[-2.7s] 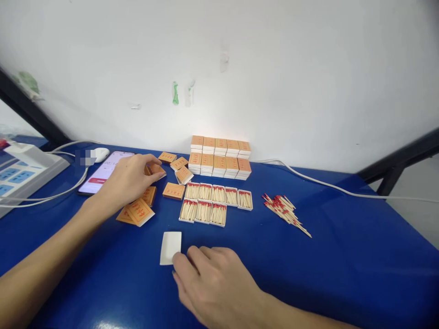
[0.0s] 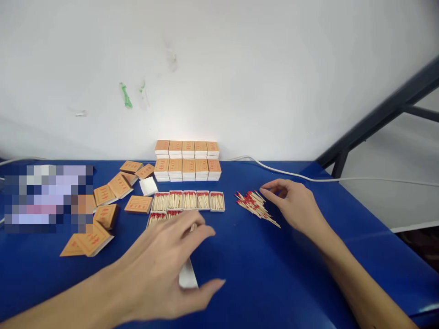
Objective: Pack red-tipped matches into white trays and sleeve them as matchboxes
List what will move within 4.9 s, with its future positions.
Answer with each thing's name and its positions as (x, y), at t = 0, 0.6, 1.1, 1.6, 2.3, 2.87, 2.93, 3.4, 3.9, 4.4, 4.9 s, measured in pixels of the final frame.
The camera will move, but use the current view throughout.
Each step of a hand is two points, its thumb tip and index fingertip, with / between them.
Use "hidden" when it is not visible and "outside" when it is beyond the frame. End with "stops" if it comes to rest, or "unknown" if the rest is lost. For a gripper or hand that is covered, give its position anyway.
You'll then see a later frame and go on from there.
empty white matchbox tray: (188, 276) (186, 281) (183, 279) (181, 281) (183, 280) (183, 280) (183, 280) (183, 280) (182, 290) (185, 292) (185, 288)
left hand: (216, 271)/(216, 235) (190, 294)/(199, 254) (174, 286)/(184, 255) (191, 293)/(190, 262) (164, 250)/(146, 255) (168, 252)/(151, 264) (169, 253)/(152, 264) (165, 280)/(177, 256) (182, 305)/(198, 260) (182, 291)/(192, 274) (183, 286)/(194, 270)
right hand: (260, 189)/(261, 192) (260, 193)/(262, 197) (243, 204)/(241, 209) (207, 229)/(197, 229) (216, 240)/(204, 237) (219, 236)/(207, 235) (219, 236)/(206, 235) (227, 218)/(220, 218) (246, 202)/(248, 206) (244, 190)/(247, 201) (246, 189)/(256, 199)

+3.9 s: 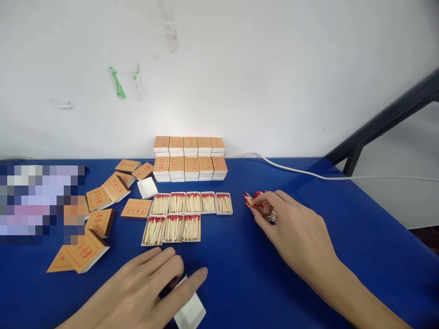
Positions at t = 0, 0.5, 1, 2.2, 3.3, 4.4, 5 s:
red-tipped match: hidden hidden hidden hidden hidden (250, 204) (239, 237)
left hand: (190, 323)/(207, 273) (190, 313)/(200, 291) (192, 311)/(203, 287) (203, 319)/(203, 288) (202, 313)/(204, 285) (201, 316)/(205, 284) (207, 317)/(205, 283)
right hand: (256, 204)/(258, 209) (254, 192)/(257, 203) (257, 190)/(266, 201) (251, 210)/(256, 215) (247, 207)/(244, 210) (249, 199)/(245, 203) (239, 233)/(251, 242)

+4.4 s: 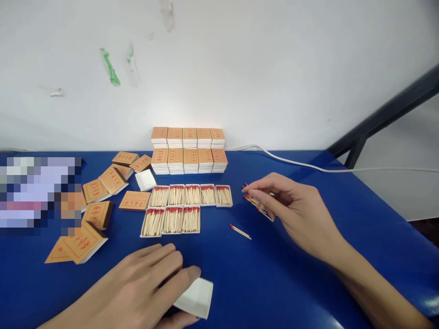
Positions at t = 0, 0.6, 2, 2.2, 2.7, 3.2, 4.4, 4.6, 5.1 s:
red-tipped match: (250, 196) (237, 228) (238, 233) stops
right hand: (249, 191)/(245, 194) (238, 225)/(250, 233) (253, 206)/(256, 212) (243, 211)/(249, 220) (233, 221)/(242, 230) (234, 216)/(238, 230) (241, 219)/(242, 231) (255, 201)/(251, 205) (252, 206)/(252, 212)

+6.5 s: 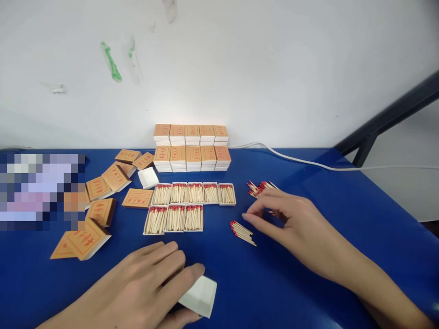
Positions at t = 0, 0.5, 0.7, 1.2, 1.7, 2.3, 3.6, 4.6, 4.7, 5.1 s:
red-tipped match: hidden (256, 202) (244, 213) (242, 224) (242, 224) (242, 224) hidden hidden hidden hidden
red-tipped match: hidden hidden hidden hidden hidden hidden hidden (264, 211) (257, 210) (261, 222)
left hand: (203, 299)/(207, 268) (205, 306)/(207, 271) (205, 302)/(208, 269) (205, 304)/(207, 270) (206, 300)/(207, 269) (207, 305)/(207, 271) (208, 306)/(208, 271) (207, 300)/(209, 268) (207, 303)/(208, 268) (204, 303)/(207, 269)
right hand: (245, 212)/(250, 225) (261, 205)/(261, 209) (252, 213)/(256, 224) (268, 197)/(269, 200) (264, 198)/(270, 202) (253, 207)/(253, 211) (240, 212)/(240, 222) (262, 207)/(264, 213) (255, 207)/(259, 214) (263, 216)/(264, 220)

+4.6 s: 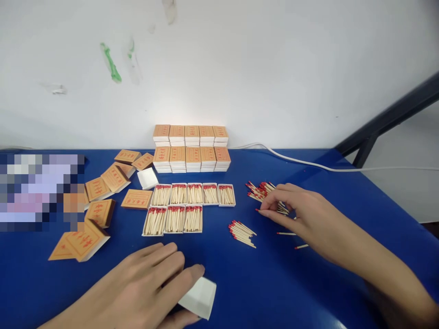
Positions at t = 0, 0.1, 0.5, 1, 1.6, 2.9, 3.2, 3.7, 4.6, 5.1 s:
red-tipped match: (264, 211) (257, 210) (261, 222) (262, 222) (259, 221) hidden hidden hidden hidden hidden
red-tipped match: (302, 246) (302, 246) (302, 246) (302, 246) hidden hidden hidden hidden (294, 221) (295, 221)
right hand: (261, 207)/(264, 213) (255, 207)/(259, 214) (263, 216)/(264, 220) (272, 224)/(280, 234) (255, 220)/(260, 221) (243, 219)/(251, 226) (248, 216)/(251, 225) (256, 214)/(251, 220) (299, 221)/(298, 225) (296, 220)/(295, 219)

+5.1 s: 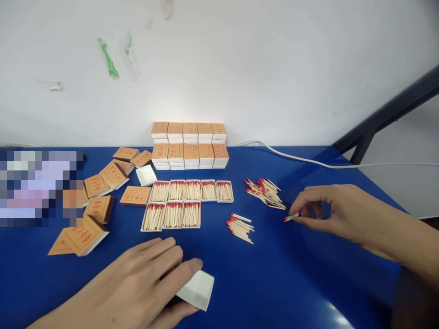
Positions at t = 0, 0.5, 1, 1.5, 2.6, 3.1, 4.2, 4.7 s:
red-tipped match: (292, 217) (260, 213) (241, 218) hidden hidden hidden hidden hidden
right hand: (293, 216)/(292, 215) (261, 213)/(265, 220) (243, 221)/(246, 227) (262, 197)/(259, 197) (247, 208)/(251, 214) (246, 209)/(251, 217) (241, 221)/(242, 229) (247, 225)/(249, 235)

